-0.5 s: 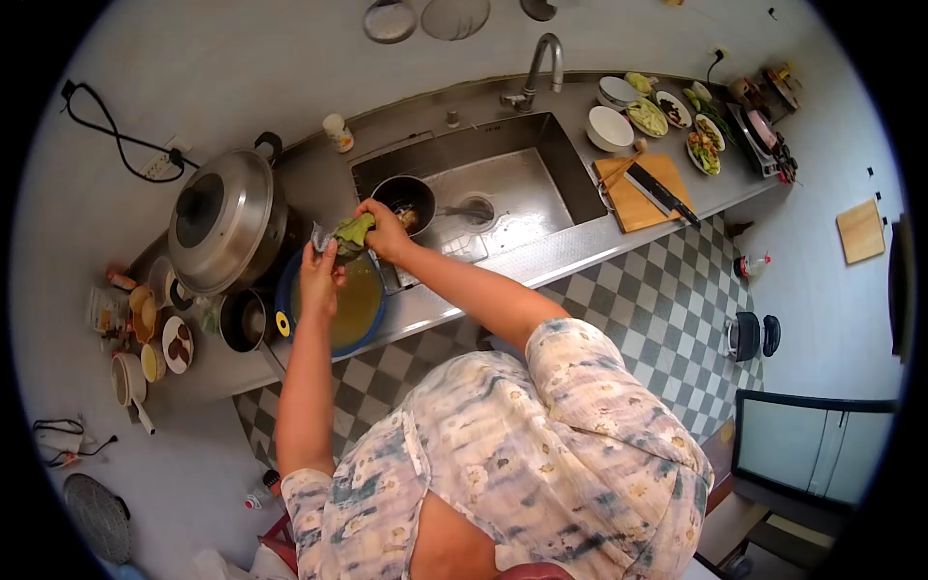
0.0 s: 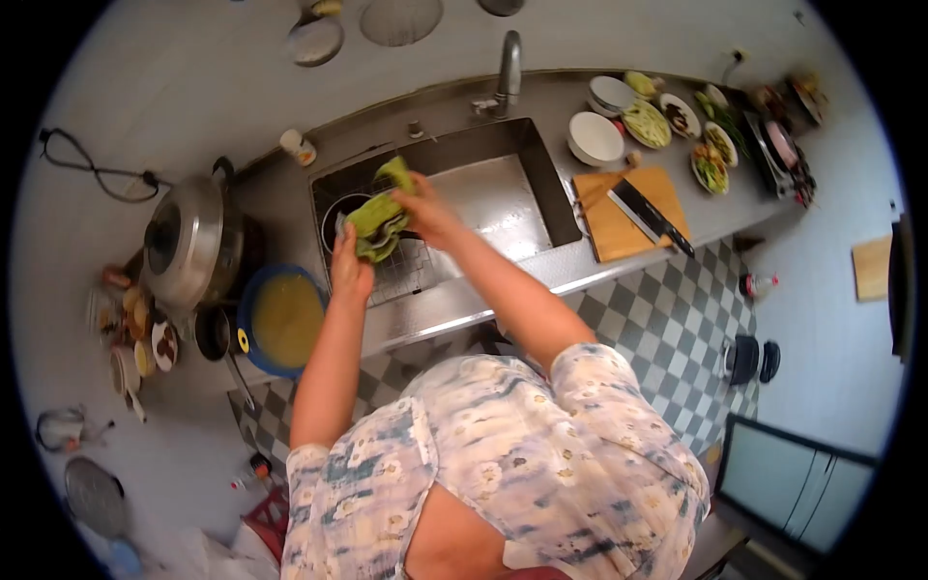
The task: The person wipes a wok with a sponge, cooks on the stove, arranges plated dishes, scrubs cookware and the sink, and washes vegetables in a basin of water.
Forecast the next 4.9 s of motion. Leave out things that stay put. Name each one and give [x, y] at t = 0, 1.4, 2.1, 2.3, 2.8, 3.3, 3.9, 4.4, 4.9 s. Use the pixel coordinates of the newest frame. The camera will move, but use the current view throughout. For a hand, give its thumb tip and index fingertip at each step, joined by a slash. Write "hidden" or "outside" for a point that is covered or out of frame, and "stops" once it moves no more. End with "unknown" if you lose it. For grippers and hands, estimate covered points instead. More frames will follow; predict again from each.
green and grey dishcloth: [378, 217] [499, 204] [432, 241] [387, 277] [253, 378] [224, 424] [218, 426] [247, 357] [245, 357]
thin grey rag: [342, 226] [393, 172] [382, 188] stops
left hand: [350, 223]/[356, 215] [400, 170]/[389, 175] [421, 251]/[430, 237] [336, 337]/[340, 322] [241, 399]/[246, 375] [218, 435]/[217, 417] [212, 437]/[212, 418] [238, 365]/[242, 350] [234, 368]/[240, 349]
right hand: [394, 191]/[399, 177] [507, 179]/[494, 175] [434, 201]/[426, 201] [378, 236]/[375, 238] [242, 354]/[245, 348] [281, 327]/[279, 323] [246, 304]/[243, 281] [268, 304]/[264, 309] [280, 280]/[285, 284]

